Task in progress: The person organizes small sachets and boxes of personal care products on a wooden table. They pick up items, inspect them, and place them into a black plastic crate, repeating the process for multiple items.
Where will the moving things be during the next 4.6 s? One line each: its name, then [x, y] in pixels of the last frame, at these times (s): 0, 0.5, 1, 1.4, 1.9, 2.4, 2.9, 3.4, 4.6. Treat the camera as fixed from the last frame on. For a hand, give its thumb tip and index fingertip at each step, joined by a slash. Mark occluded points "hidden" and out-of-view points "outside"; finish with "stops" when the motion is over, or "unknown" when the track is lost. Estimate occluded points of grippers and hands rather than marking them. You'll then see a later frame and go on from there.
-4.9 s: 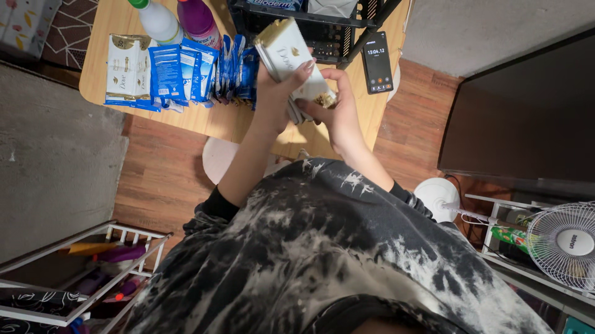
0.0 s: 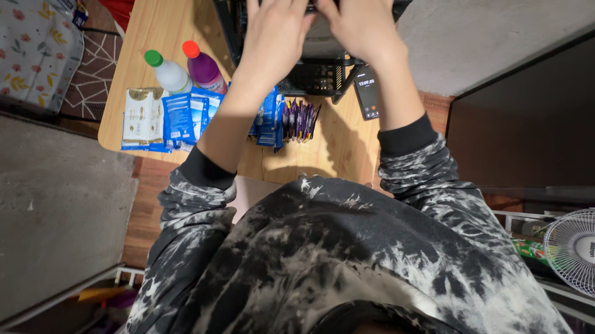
stack of white and gold Dove sachets: [143, 116] [143, 116] [143, 116] [143, 116] [143, 116] [143, 116] [140, 106] [137, 108] [115, 96]

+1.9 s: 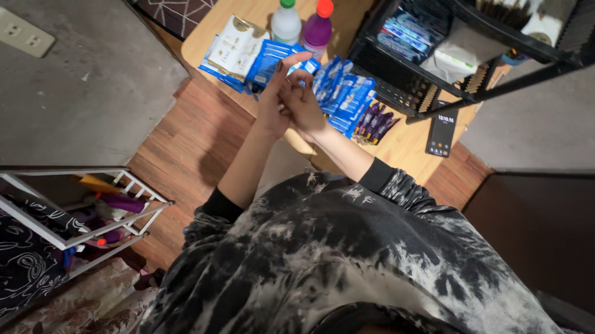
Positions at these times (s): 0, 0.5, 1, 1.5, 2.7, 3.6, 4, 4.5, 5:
stack of white and gold Dove sachets: [235, 47] [235, 47] [239, 44] [237, 44] [226, 24] [335, 108] [382, 156] [382, 140] [394, 132]
left hand: [279, 65]/[300, 57] [228, 40]/[262, 54] [231, 59]/[205, 49] [225, 48]/[208, 46] [215, 35]/[192, 33] [314, 103]/[311, 83] [376, 144]/[377, 120] [377, 134]/[368, 120] [380, 120]/[368, 111]
right hand: [285, 89]/[285, 85] [252, 66]/[247, 70] [261, 71]/[258, 59] [288, 92]/[281, 86] [289, 85]/[292, 93] [392, 124]/[395, 112] [425, 156]/[419, 152] [372, 163]/[386, 150] [418, 143]/[418, 142]

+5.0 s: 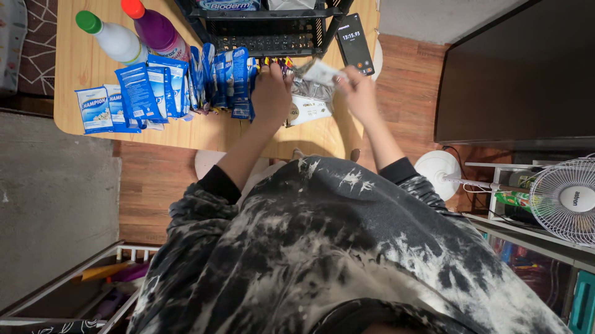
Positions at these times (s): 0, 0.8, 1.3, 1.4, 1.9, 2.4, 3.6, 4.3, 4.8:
stack of white and gold Dove sachets: [314, 81] [299, 54] [309, 65] [305, 77] [295, 70] [305, 73] [306, 56] [309, 35] [311, 48]
left hand: [292, 76]/[278, 75] [284, 77]/[280, 68] [255, 58]/[253, 55] [274, 66]/[272, 35] [284, 72]/[291, 56] [308, 84]/[311, 66] [288, 36]/[319, 34] [294, 12]/outside [298, 29]/[291, 24]
right hand: [338, 80]/[339, 78] [351, 48]/[351, 44] [349, 52]/[350, 48] [346, 57]/[343, 50] [335, 66]/[330, 51] [319, 46]/[329, 30] [302, 109]/[316, 47] [313, 78]/[327, 24] [317, 90]/[319, 36]

